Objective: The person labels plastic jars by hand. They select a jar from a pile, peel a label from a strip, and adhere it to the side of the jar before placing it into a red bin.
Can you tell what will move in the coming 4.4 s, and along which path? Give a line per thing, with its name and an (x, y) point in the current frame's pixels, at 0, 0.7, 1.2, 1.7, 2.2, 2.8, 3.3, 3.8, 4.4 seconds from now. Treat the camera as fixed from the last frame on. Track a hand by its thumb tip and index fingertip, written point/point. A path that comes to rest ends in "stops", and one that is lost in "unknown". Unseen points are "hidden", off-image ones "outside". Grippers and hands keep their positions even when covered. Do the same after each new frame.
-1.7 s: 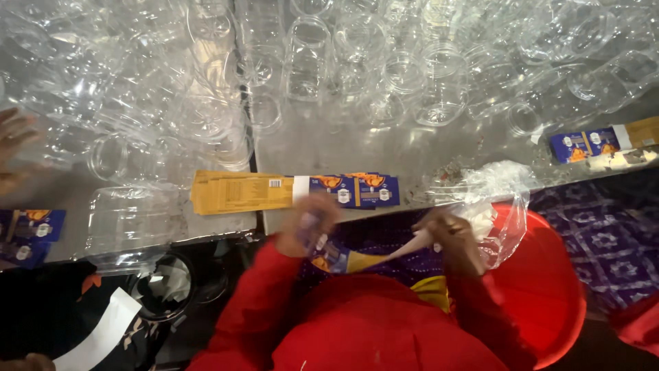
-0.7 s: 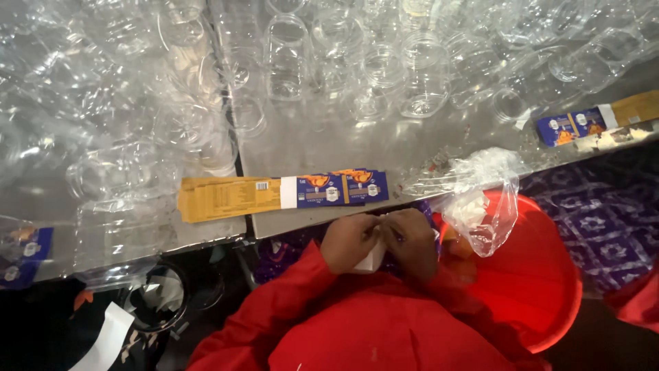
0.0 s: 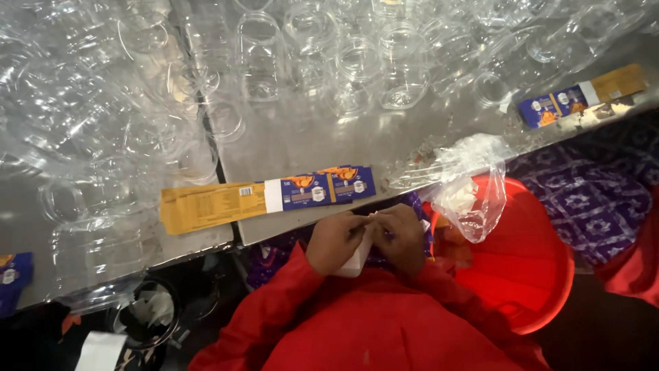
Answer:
blue and gold label strip: (356, 253) (366, 231) (419, 255) (466, 191) (493, 182) (462, 201) (388, 250) (363, 251) (343, 193)
clear plastic jar: (188, 153) (188, 153) (188, 153) (167, 141) (190, 162) (289, 204) (352, 223) (358, 232) (337, 172)
left hand: (363, 229)/(370, 217) (359, 227)/(370, 212) (305, 180)/(284, 159) (183, 146)/(127, 131) (199, 155)/(159, 140) (278, 196)/(246, 172) (342, 257)/(339, 234) (332, 248)/(322, 220) (309, 202)/(305, 187)
right hand: (376, 224)/(376, 216) (466, 185)/(465, 176) (396, 208)/(388, 213) (494, 161)/(493, 165) (530, 156)/(525, 157) (466, 176)/(464, 176) (404, 234)/(405, 238) (372, 222)/(373, 216) (370, 225)/(363, 208)

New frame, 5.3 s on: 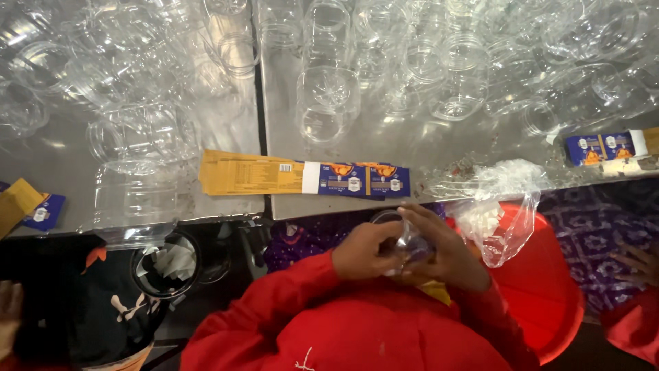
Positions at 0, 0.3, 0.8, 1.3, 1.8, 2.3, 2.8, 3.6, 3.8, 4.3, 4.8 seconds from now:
blue and gold label strip: hidden (307, 178) (361, 176) (386, 227) (359, 209) (359, 212) (397, 217) (403, 248) (397, 250) (393, 251) (386, 236)
left hand: (401, 253)/(401, 234) (382, 228)/(383, 213) (362, 218)/(362, 207) (406, 247)/(402, 236) (397, 237)/(400, 221) (394, 233)/(399, 218) (380, 203)/(378, 201) (404, 242)/(405, 230) (398, 236)/(405, 223) (396, 238)/(401, 223) (377, 226)/(386, 208)
right hand: (408, 265)/(412, 211) (436, 240)/(443, 213) (430, 183)/(427, 174) (445, 236)/(441, 223) (404, 229)/(403, 215) (402, 226)/(403, 216) (396, 240)/(391, 234) (423, 224)/(425, 218) (413, 230)/(414, 218) (408, 230)/(410, 219) (483, 209)/(483, 206)

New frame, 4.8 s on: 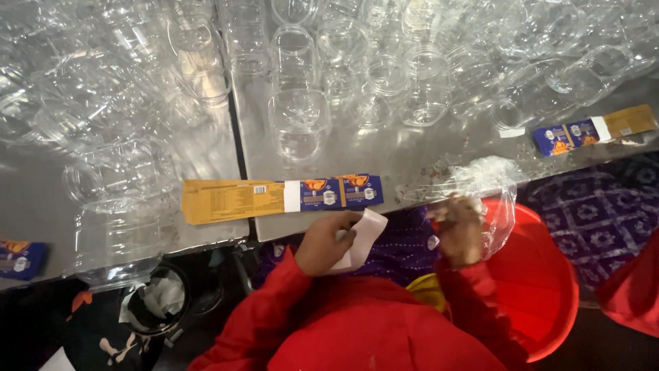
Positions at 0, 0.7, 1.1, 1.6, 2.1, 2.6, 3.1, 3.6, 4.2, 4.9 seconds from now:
blue and gold label strip: (360, 239) (437, 263) (427, 233) (494, 183) (437, 234) (362, 262) (351, 264) (358, 210) (373, 211) (389, 173)
clear plastic jar: (300, 125) (300, 125) (300, 125) (313, 189) (339, 244) (341, 248) (347, 248) (357, 227) (353, 207) (369, 185)
blue and gold label strip: (284, 197) (284, 197) (284, 197) (284, 197) (284, 197) (284, 197) (284, 197) (284, 197) (323, 182) (359, 268)
left hand: (354, 232)/(360, 214) (416, 265)/(431, 250) (336, 170)/(335, 144) (321, 157)/(306, 142) (332, 209)/(322, 207) (326, 259)/(319, 257) (328, 257)/(317, 230) (315, 210)/(319, 201) (345, 233)/(332, 220) (368, 231)/(360, 221)
right hand: (455, 203)/(454, 200) (398, 230)/(389, 223) (430, 209)/(420, 209) (498, 184)/(493, 183) (441, 221)/(433, 214) (379, 252)/(388, 253) (361, 243)/(362, 233) (374, 241)/(365, 217) (390, 227)/(389, 217) (368, 249)/(366, 243)

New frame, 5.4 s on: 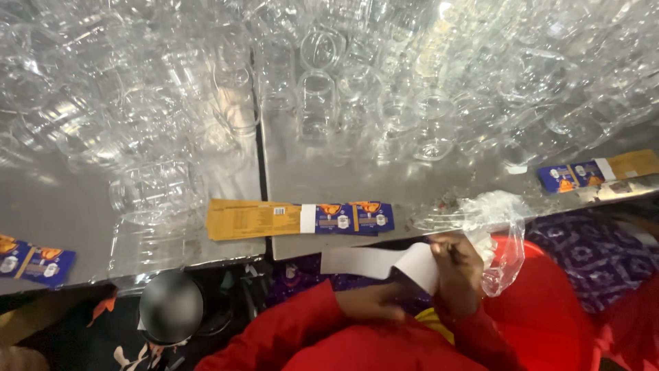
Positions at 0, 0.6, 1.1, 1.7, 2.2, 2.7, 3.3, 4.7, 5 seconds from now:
blue and gold label strip: (389, 262) (410, 239) (395, 264) (392, 246) (357, 267) (393, 280) (388, 265) (519, 264) (459, 274)
clear plastic jar: (394, 126) (394, 126) (394, 126) (394, 126) (394, 126) (394, 126) (394, 126) (362, 158) (370, 266)
left hand: (411, 310)/(424, 291) (403, 271)/(402, 260) (392, 265)/(390, 246) (385, 249)/(387, 237) (277, 223)/(300, 219) (394, 267)/(397, 251) (383, 260)/(384, 243) (376, 160)/(376, 159) (390, 242)/(384, 225)
right hand: (434, 247)/(432, 242) (415, 262)/(428, 223) (405, 251)/(408, 238) (428, 252)/(422, 249) (440, 250)/(433, 249) (408, 259)/(407, 248) (498, 244)/(498, 236) (528, 258)/(524, 252) (468, 267)/(462, 263)

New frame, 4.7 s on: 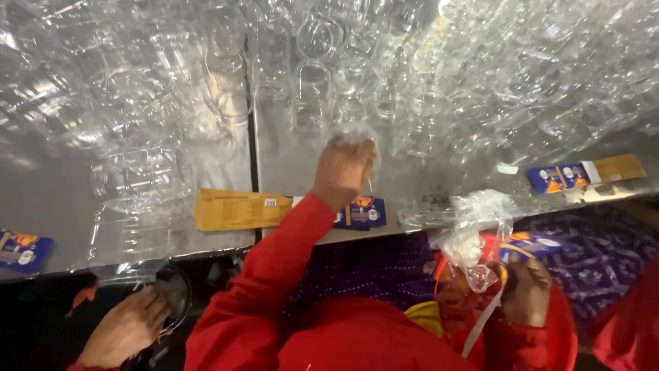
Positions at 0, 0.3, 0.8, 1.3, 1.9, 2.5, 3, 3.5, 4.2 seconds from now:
blue and gold label strip: (507, 263) (452, 274) (380, 287) (380, 280) (371, 246) (387, 264) (408, 221) (500, 326) hidden
clear plastic jar: (355, 155) (361, 264) (365, 268) (370, 273) (356, 207) (380, 253) (387, 221) (489, 317) hidden
blue and gold label strip: (290, 210) (290, 210) (290, 210) (290, 210) (346, 162) (344, 213) (341, 212) (368, 243) (369, 241)
left hand: (369, 157)/(369, 156) (380, 240)/(375, 223) (352, 275)/(340, 272) (358, 263)/(355, 230) (350, 231)/(339, 225) (377, 269)/(358, 254) (391, 251)/(369, 241) (447, 307)/(446, 294) (372, 227)/(377, 221)
right hand: (514, 257)/(511, 251) (456, 265)/(450, 261) (400, 279)/(407, 278) (381, 292)/(383, 255) (401, 277)/(395, 264) (404, 246)/(411, 247) (386, 267)/(381, 266) (388, 256)/(385, 255) (387, 282)/(387, 258)

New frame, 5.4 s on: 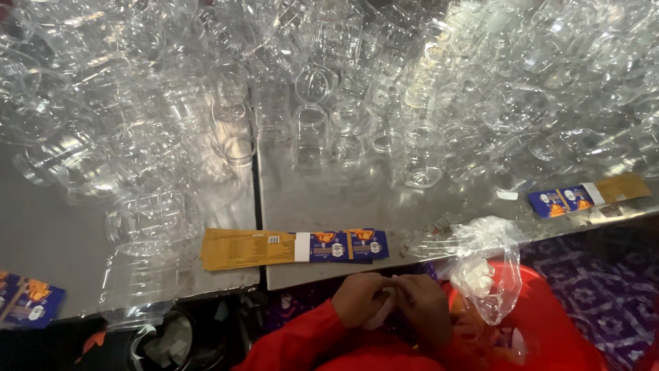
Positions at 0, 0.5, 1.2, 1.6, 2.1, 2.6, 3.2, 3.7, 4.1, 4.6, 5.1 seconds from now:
blue and gold label strip: (383, 306) (386, 287) (382, 307) (384, 308) (382, 308) (377, 312) (375, 298) (386, 277) (407, 288) (440, 302) (454, 286)
left hand: (388, 294)/(396, 284) (378, 281)/(373, 277) (382, 294)/(382, 287) (389, 292)/(395, 274) (387, 291)/(393, 275) (382, 288)/(391, 277) (372, 285)/(379, 262) (374, 281)/(384, 255) (394, 287)/(412, 267) (393, 220)/(404, 196) (337, 156)/(321, 129)
right hand: (396, 290)/(397, 278) (439, 265)/(430, 266) (406, 282)/(403, 290) (402, 282)/(402, 271) (407, 281)/(400, 275) (394, 287)/(392, 273) (446, 266)/(445, 265) (492, 263)/(496, 257) (477, 252)/(482, 243) (450, 276)/(442, 273) (470, 275)/(466, 269)

